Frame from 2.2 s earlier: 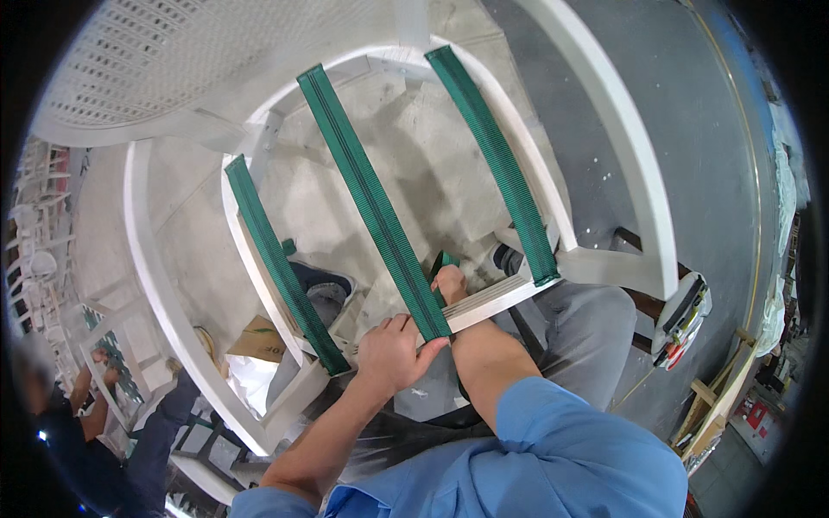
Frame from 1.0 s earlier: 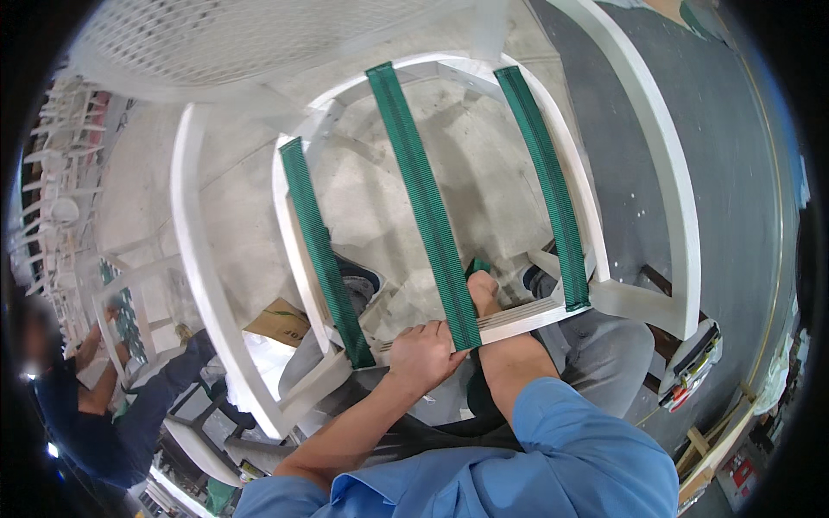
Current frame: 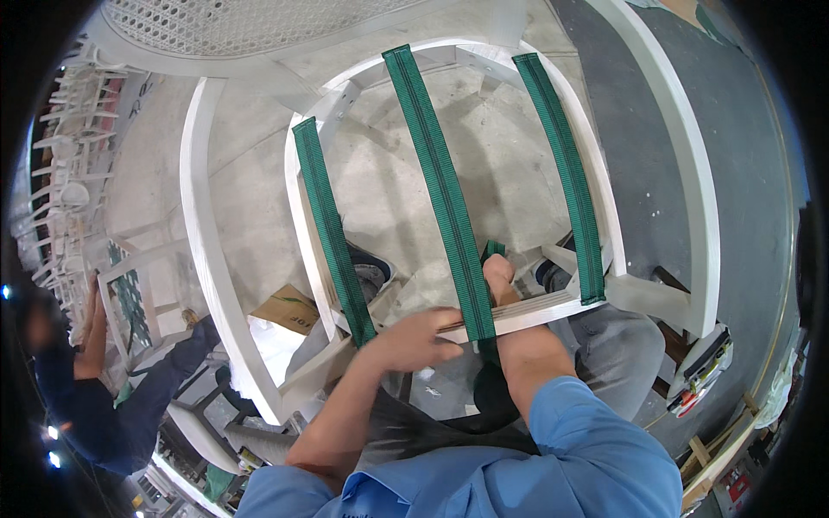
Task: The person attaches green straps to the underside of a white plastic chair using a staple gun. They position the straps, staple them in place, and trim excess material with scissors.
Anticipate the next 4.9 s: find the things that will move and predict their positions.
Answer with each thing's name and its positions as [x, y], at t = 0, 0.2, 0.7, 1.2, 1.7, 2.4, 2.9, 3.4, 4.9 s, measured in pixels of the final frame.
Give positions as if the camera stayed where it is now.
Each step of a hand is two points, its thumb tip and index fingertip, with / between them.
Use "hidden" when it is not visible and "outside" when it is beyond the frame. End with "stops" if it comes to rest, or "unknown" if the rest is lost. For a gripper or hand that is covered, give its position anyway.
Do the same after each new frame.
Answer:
grey pneumatic staple gun: [705, 368] [705, 368] [705, 368] [705, 368] [705, 368] [696, 378] [721, 394] [533, 392] [509, 378]
long green webbing strap: [494, 254] [485, 250] [480, 255] [461, 254] [476, 261] [493, 268] [474, 275] [504, 272] [507, 266]
left hand: [463, 345]/[463, 325] [456, 295]/[455, 297] [488, 272]/[493, 286] [467, 274]/[477, 285] [474, 258]/[475, 267] [487, 254]/[485, 263] [481, 235]/[484, 245] [513, 227]/[518, 236] [513, 225]/[522, 232]
right hand: [485, 260]/[484, 274] [478, 260]/[475, 269] [474, 253]/[469, 265] [452, 243]/[448, 252] [481, 266]/[475, 273] [706, 372]/[703, 381] [732, 379]/[736, 373] [509, 380]/[519, 369] [482, 367]/[490, 362]

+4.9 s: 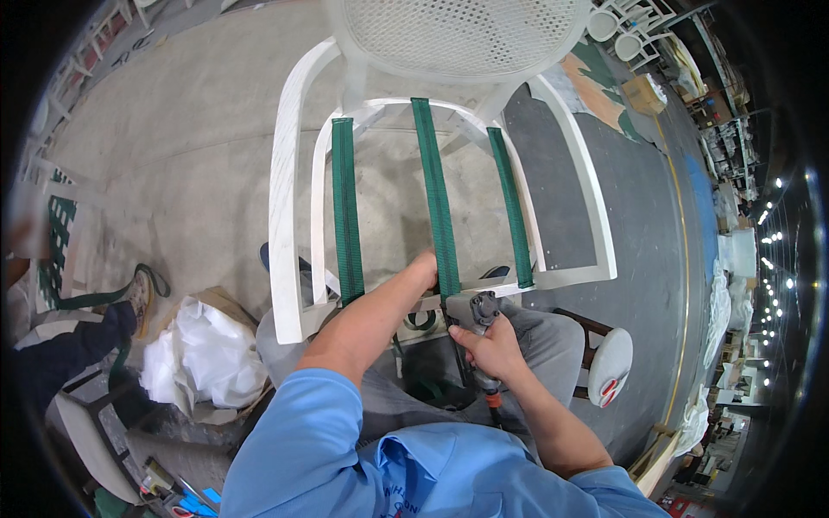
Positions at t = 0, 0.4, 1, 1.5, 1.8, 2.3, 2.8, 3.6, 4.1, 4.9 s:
grey pneumatic staple gun: [478, 334] [546, 354] [549, 361] [505, 340] [495, 333] [480, 328] [498, 338] [618, 374] [607, 358] [619, 361]
long green webbing strap: [448, 280] [432, 279] [437, 306] [435, 273] [435, 271] [434, 270] [430, 269] [419, 303] stops
left hand: [456, 247]/[463, 253] [421, 255]/[410, 260] [453, 324]/[445, 314] [444, 248]/[448, 258] [443, 242]/[449, 253] [444, 241]/[450, 251] [440, 243]/[444, 252] [424, 315]/[417, 295] [418, 311]/[415, 296] [433, 268]/[441, 275]
right hand: [454, 328]/[459, 327] [530, 333]/[529, 333] [541, 341]/[537, 342] [487, 319]/[488, 324] [472, 314]/[476, 317] [459, 317]/[467, 314] [483, 316]/[485, 313] [631, 361]/[623, 362] [622, 348]/[616, 351] [624, 384]/[624, 380]

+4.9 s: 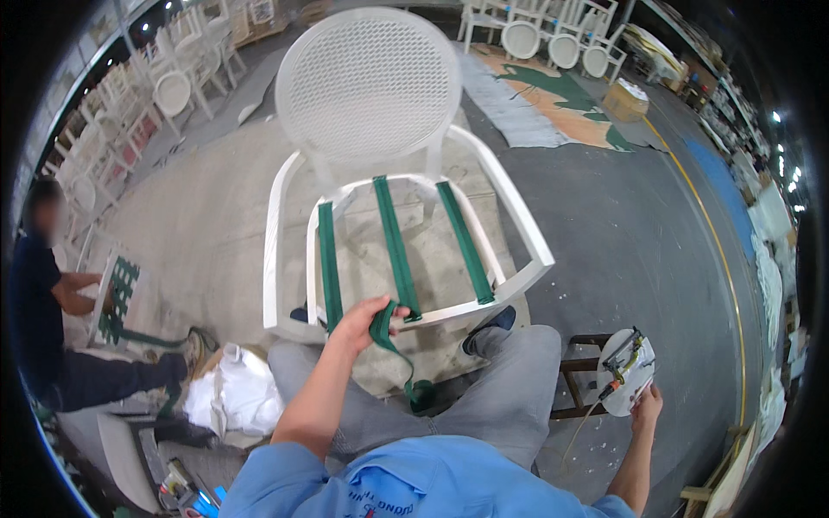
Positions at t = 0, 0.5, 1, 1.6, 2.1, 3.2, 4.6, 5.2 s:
red and white scissors: [641, 395] [480, 335] [465, 324] [493, 327] [646, 402] [628, 387] stops
long green webbing strap: [383, 324] [385, 311] [388, 316] [372, 289] [385, 337] [385, 247] [385, 341] [379, 344]
left hand: [387, 295]/[399, 302] [392, 283]/[402, 294] [401, 286]/[408, 297] [369, 274]/[376, 283] [392, 309]/[385, 314] [371, 229]/[367, 259] [374, 338]/[378, 338] [376, 341]/[372, 332]
right hand: [643, 382]/[646, 379] [480, 349]/[483, 319] [466, 330]/[453, 312] [482, 334]/[487, 304] [641, 400]/[653, 401] [400, 351]/[403, 325] [399, 334]/[399, 327] [393, 335]/[389, 327]

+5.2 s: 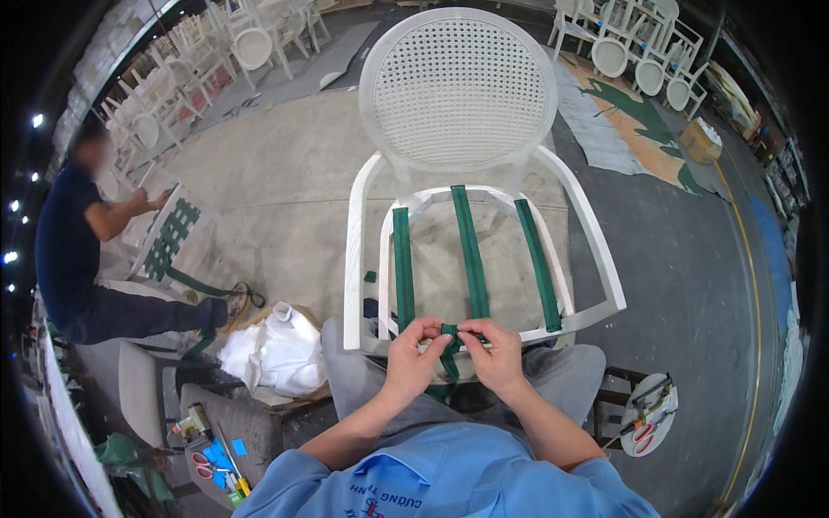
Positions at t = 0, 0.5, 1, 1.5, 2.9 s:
long green webbing strap: [449, 341] [452, 299] [437, 239] [429, 236] [433, 233]
left hand: [447, 337]/[445, 327] [446, 278]/[444, 272] [425, 227]/[417, 218] [427, 215]/[420, 201] [429, 213]/[423, 199]
right hand: [465, 334]/[464, 326] [463, 275]/[463, 270] [438, 204]/[439, 203] [429, 197]/[430, 198] [440, 214]/[433, 195]

